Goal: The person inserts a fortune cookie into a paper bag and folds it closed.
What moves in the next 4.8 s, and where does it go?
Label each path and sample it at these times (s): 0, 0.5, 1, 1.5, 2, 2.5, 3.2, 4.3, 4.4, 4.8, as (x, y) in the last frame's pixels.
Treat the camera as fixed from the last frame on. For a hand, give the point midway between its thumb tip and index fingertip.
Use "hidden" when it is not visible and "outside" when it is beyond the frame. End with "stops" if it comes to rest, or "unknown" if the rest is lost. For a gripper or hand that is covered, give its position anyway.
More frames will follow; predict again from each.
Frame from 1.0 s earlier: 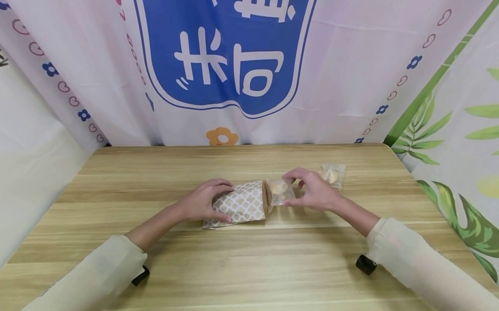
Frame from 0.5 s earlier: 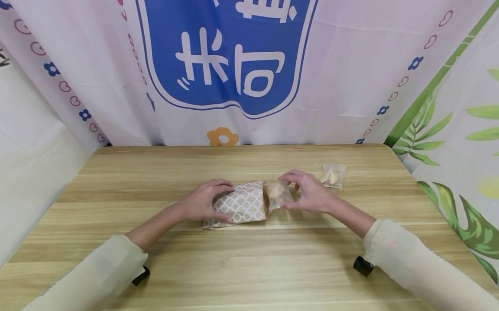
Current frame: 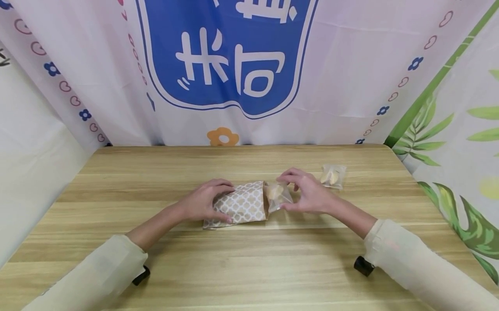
wrapped fortune cookie: (277, 194) (276, 195) (273, 199) (273, 200) (273, 201) (273, 197) (271, 195) (269, 198) stops
right hand: (272, 192) (271, 194) (266, 201) (268, 201) (268, 200) (270, 196) (269, 195) (265, 198) stops

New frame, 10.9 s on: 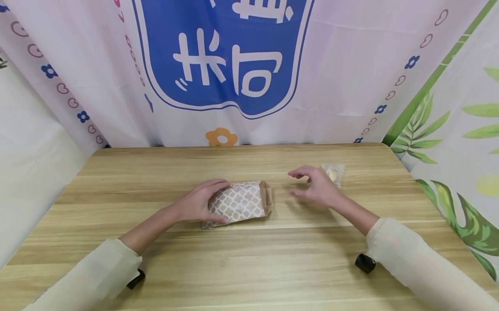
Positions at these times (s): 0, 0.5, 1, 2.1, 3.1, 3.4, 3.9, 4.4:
wrapped fortune cookie: (333, 175) (333, 175) (333, 175) (328, 176) (324, 177) (318, 176) (310, 178) (302, 183)
right hand: (283, 183) (296, 176) (308, 171) (323, 173) (321, 176) (315, 177) (309, 178) (303, 180)

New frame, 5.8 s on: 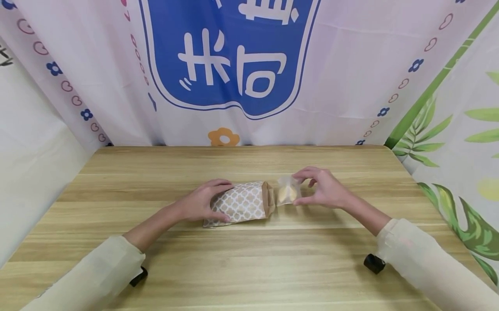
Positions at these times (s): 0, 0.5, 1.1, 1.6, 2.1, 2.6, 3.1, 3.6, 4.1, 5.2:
wrapped fortune cookie: (288, 192) (278, 196) (274, 197) (271, 199) (269, 200) (268, 201) (266, 200) (265, 199) (264, 200) hidden
right hand: (286, 191) (277, 194) (271, 194) (263, 199) (264, 199) (265, 199) (263, 198) (263, 197) (261, 196) (257, 196)

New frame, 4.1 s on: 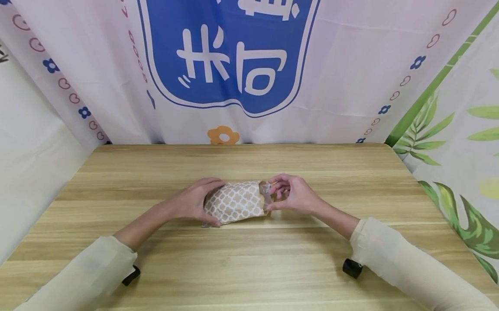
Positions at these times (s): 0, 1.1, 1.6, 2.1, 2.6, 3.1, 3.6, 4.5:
patterned paper bag: (235, 202) (235, 202) (235, 202) (234, 202) (234, 202) (236, 202) (238, 204) (250, 202)
left hand: (217, 202) (218, 203) (218, 203) (218, 203) (217, 202) (218, 202) (219, 194) (232, 190)
right hand: (261, 195) (257, 195) (256, 195) (253, 195) (254, 196) (260, 190) (271, 188) (272, 187)

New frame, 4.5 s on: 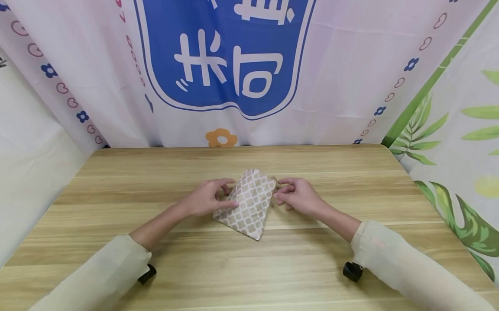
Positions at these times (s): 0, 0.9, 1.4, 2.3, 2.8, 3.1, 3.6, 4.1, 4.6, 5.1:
patterned paper bag: (248, 204) (258, 201) (259, 200) (258, 186) stops
left hand: (230, 192) (235, 189) (237, 184) (241, 170) (243, 170) (243, 170) (244, 176) (242, 174) (242, 178) (244, 182)
right hand: (270, 188) (266, 182) (263, 179) (265, 169) (265, 169) (267, 169) (268, 174) (267, 174) (267, 178) (266, 181)

